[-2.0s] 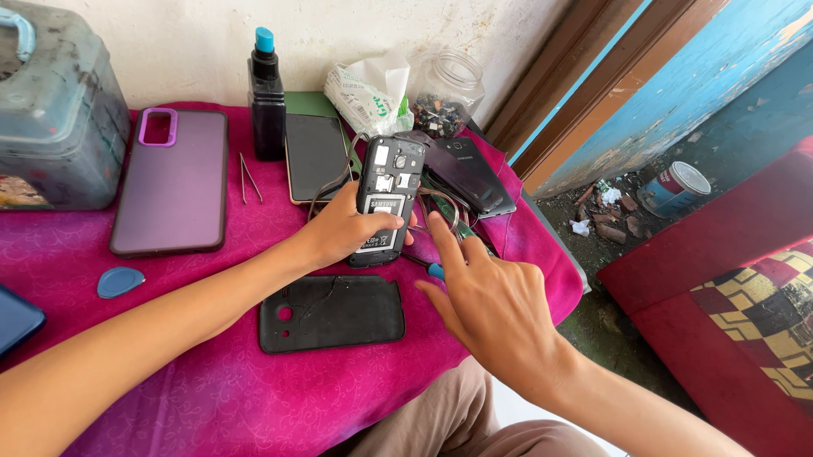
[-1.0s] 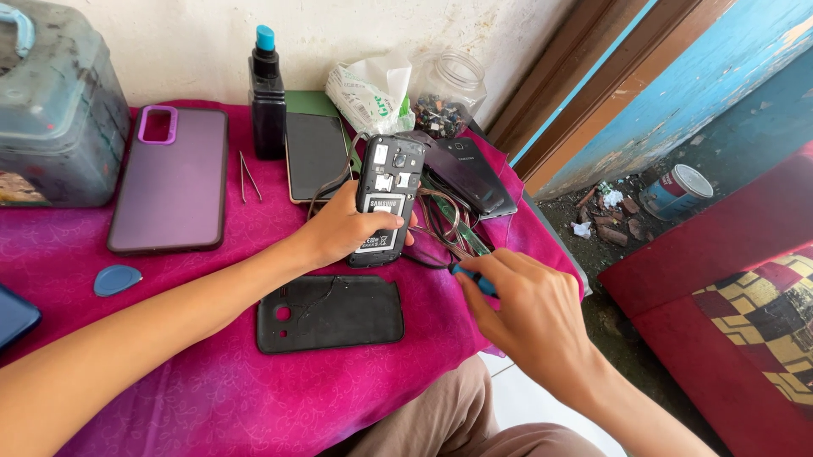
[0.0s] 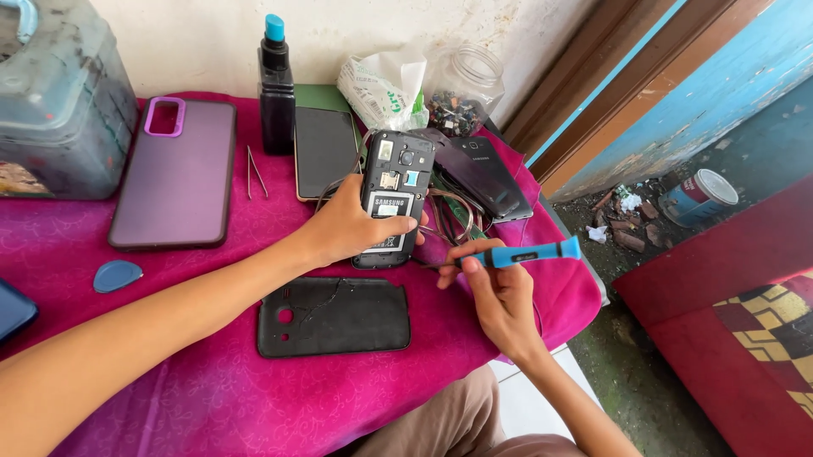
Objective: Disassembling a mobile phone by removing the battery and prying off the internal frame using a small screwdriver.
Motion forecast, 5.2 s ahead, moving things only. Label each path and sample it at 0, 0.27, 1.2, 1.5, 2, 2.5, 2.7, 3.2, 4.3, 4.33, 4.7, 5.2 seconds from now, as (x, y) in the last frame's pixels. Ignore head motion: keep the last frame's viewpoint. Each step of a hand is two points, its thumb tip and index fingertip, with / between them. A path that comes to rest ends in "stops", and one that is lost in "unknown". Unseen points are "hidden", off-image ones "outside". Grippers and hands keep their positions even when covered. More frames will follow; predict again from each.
small blue screwdriver: (518, 255) (511, 258) (514, 254) (515, 254) (462, 268) (447, 268) (449, 266) (508, 224) (516, 239) stops
left hand: (447, 229)/(417, 201) (444, 230)/(420, 208) (435, 233)/(427, 215) (435, 231)/(426, 215) (419, 224)/(424, 221) (418, 222)/(424, 218) (419, 222)/(424, 218) (433, 230)/(425, 217) stops
right hand: (469, 260)/(453, 254) (460, 257)/(449, 251) (463, 255)/(451, 250) (443, 276)/(454, 250) (408, 305)/(409, 297) (377, 330)/(402, 302) (377, 332)/(404, 300) (500, 224)/(468, 237) (478, 218)/(493, 220) stops

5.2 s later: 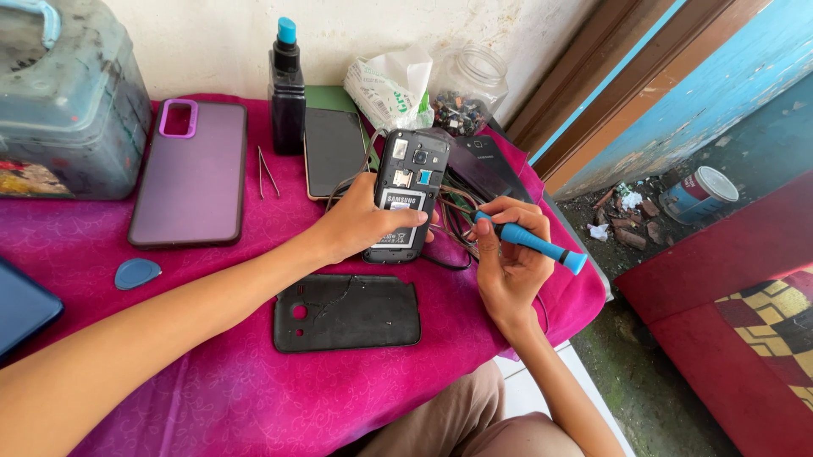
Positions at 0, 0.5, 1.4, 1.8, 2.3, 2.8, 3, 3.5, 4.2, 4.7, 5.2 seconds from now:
small blue screwdriver: (521, 237) (518, 243) (523, 243) (522, 243) (523, 246) (521, 245) (519, 245) (519, 246) (517, 250) (518, 263) (517, 254)
right hand: (484, 218)/(498, 221) (482, 219)/(495, 220) (488, 219)/(498, 223) (486, 218)/(497, 222) (486, 220)/(497, 224) (487, 220)/(496, 222) (486, 221)/(496, 224) (482, 223)/(499, 222) (473, 228)/(489, 233) (477, 240)/(478, 250) (472, 230)/(483, 217)

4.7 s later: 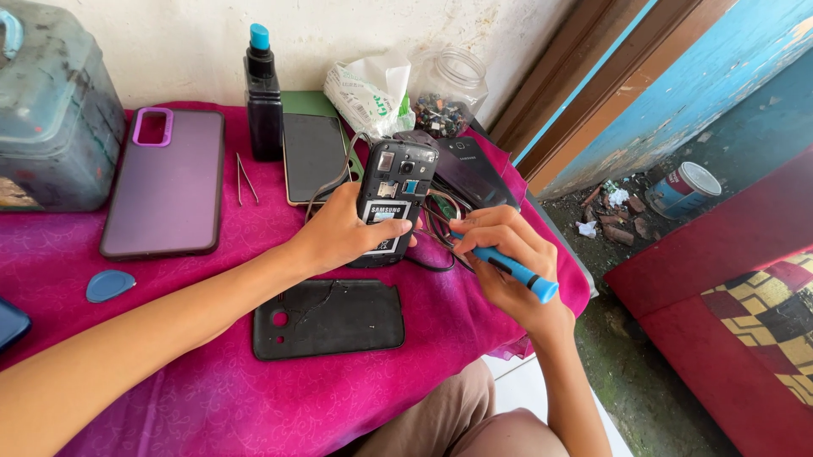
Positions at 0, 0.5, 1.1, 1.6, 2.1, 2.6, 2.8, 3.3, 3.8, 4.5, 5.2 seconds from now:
small blue screwdriver: (498, 260) (498, 252) (486, 256) (499, 248) (494, 253) (490, 255) (493, 253) (488, 258) (489, 252) (486, 251) (477, 259)
right hand: (458, 239)/(459, 248) (453, 229)/(463, 216) (449, 240)/(459, 226) (466, 239)/(474, 218) (468, 256)/(474, 235) (459, 267)/(477, 236) (471, 256)/(493, 223) (465, 267)/(473, 250) (474, 263)/(495, 221) (474, 263)/(489, 227) (458, 263)/(484, 228)

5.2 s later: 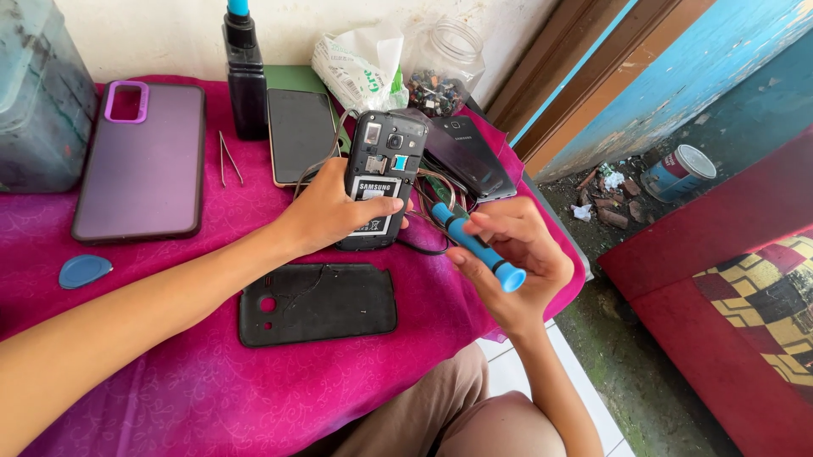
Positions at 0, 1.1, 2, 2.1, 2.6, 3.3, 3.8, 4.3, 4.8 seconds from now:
small blue screwdriver: (471, 241) (504, 213) (508, 211) (508, 211) (507, 211) (480, 234) (447, 249) (452, 247) (453, 244)
left hand: (407, 211)/(411, 195) (408, 211)/(406, 202) (410, 214)/(405, 209) (409, 214)/(403, 209) (409, 215)/(402, 211) (410, 208)/(400, 208) (409, 207)/(393, 207) stops
right hand: (452, 246)/(478, 209) (469, 203)/(512, 210) (474, 202)/(519, 205) (475, 202)/(520, 205) (475, 202)/(519, 205) (471, 230)/(486, 215) (390, 292)/(442, 221) (385, 299)/(441, 233) (385, 310)/(443, 231)

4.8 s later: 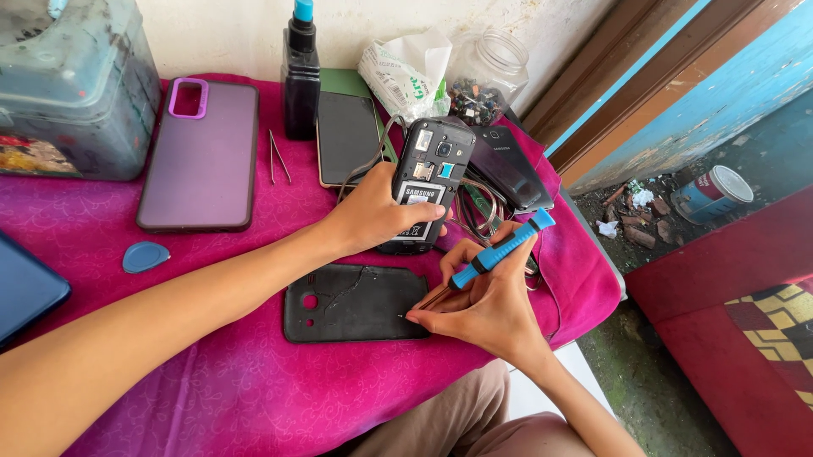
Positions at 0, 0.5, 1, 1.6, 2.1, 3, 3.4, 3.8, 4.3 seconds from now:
small blue screwdriver: (493, 255) (546, 230) (573, 188) (571, 195) (569, 197) (564, 193) (586, 179) (582, 176) (591, 194)
left hand: (451, 216)/(436, 216) (450, 216)/(441, 216) (451, 219)/(445, 217) (450, 222)/(443, 219) (448, 219)/(443, 216) (444, 218)/(447, 203) stops
right hand: (420, 316)/(483, 241) (545, 220)/(503, 228) (565, 185)/(588, 180) (560, 189)/(581, 185) (558, 191)/(579, 186) (540, 180)/(566, 183) (554, 173)/(579, 168) (558, 167)/(560, 161) (563, 182)/(587, 175)

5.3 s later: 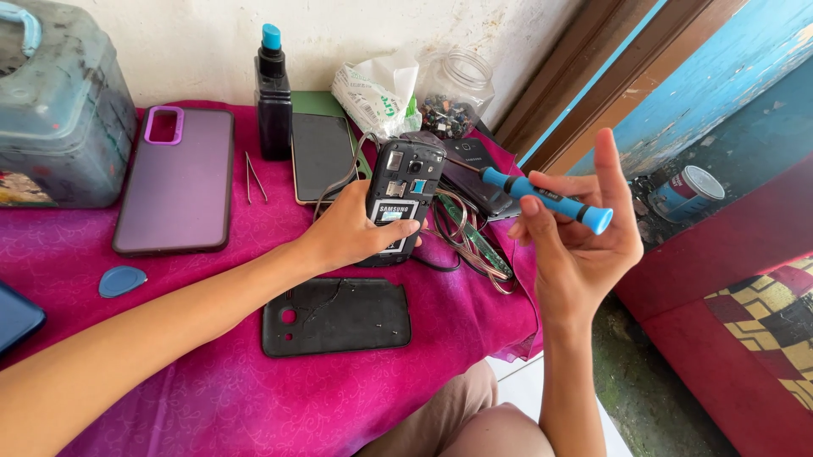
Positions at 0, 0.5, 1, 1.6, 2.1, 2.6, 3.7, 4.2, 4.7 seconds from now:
left hand: (417, 224)/(414, 229) (418, 224)/(415, 228) (419, 223)/(416, 228) (418, 224)/(415, 227) (419, 223)/(416, 226) (418, 224)/(417, 225) (421, 229)/(422, 213) stops
right hand: (529, 193)/(607, 138) (522, 190)/(595, 139) (535, 182)/(595, 141) (551, 194)/(618, 152) (538, 196)/(602, 153) (544, 191)/(597, 154) (520, 188)/(555, 154) (506, 193)/(535, 160) (513, 195)/(539, 163)

